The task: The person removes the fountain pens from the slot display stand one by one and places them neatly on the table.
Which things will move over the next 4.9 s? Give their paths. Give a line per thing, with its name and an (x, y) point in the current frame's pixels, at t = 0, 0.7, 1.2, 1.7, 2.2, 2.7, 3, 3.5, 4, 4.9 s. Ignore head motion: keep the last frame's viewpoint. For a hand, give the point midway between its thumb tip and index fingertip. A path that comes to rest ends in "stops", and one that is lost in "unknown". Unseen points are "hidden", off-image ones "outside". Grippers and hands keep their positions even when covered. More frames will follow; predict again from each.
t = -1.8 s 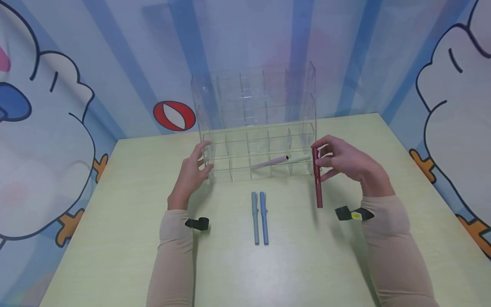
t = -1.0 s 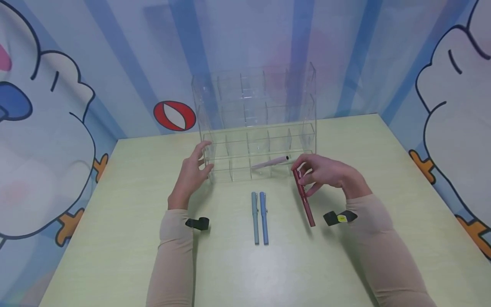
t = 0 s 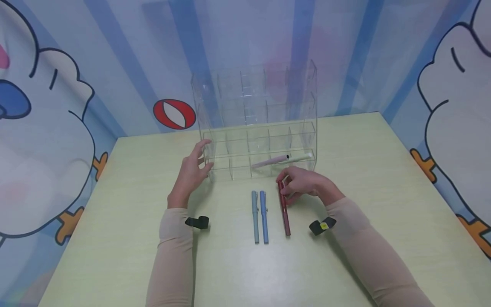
dark red fountain pen: (285, 209) (276, 216) (276, 215) (276, 215) (277, 217) (279, 216) (277, 216) stops
right hand: (276, 185) (271, 192) (270, 192) (268, 192) (270, 194) (267, 194) (266, 193) (267, 192) (267, 192) (269, 177)

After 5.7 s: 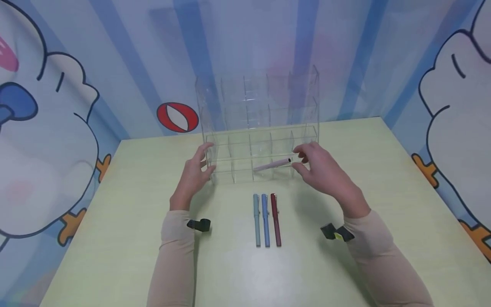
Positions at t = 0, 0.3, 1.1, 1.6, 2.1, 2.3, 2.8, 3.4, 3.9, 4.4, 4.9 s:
white fountain pen: (298, 162) (298, 162) (297, 163) (296, 162) (298, 158) (300, 152) (304, 145) (309, 139) (310, 139) (309, 140) (308, 146)
right hand: (289, 160) (297, 153) (295, 159) (295, 158) (298, 150) (301, 145) (307, 135) (311, 130) stops

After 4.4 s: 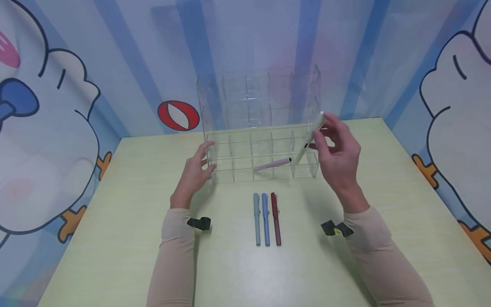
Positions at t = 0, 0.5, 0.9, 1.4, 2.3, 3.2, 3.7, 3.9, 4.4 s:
white fountain pen: (310, 139) (309, 146) (307, 151) (303, 166) (305, 187) (304, 203) (296, 209) (295, 210) (288, 216)
right hand: (312, 128) (312, 128) (306, 134) (300, 144) (295, 166) (293, 181) (290, 185) (288, 187) (282, 192)

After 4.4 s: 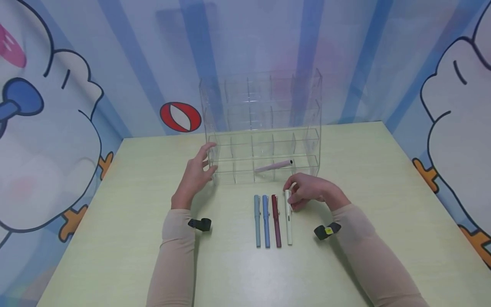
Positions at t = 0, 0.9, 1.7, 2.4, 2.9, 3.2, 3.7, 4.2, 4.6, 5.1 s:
right hand: (283, 194) (280, 195) (280, 198) (279, 196) (280, 195) (282, 189) (277, 185) (273, 173) (275, 163) (279, 155)

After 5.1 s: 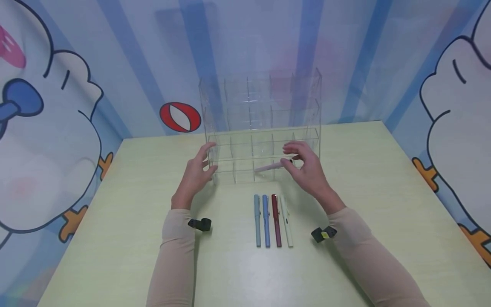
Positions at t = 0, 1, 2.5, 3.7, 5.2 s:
lilac fountain pen: (275, 166) (274, 166) (277, 160) (297, 144) (323, 146)
right hand: (279, 154) (277, 161) (281, 154) (305, 137) (323, 127)

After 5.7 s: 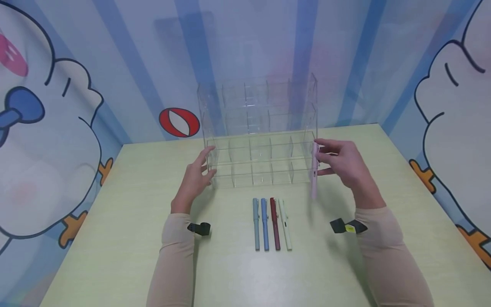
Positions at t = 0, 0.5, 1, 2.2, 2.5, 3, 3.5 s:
lilac fountain pen: (315, 171) (313, 190) (308, 200) (295, 219) stops
right hand: (309, 147) (302, 167) (300, 178) (290, 195) stops

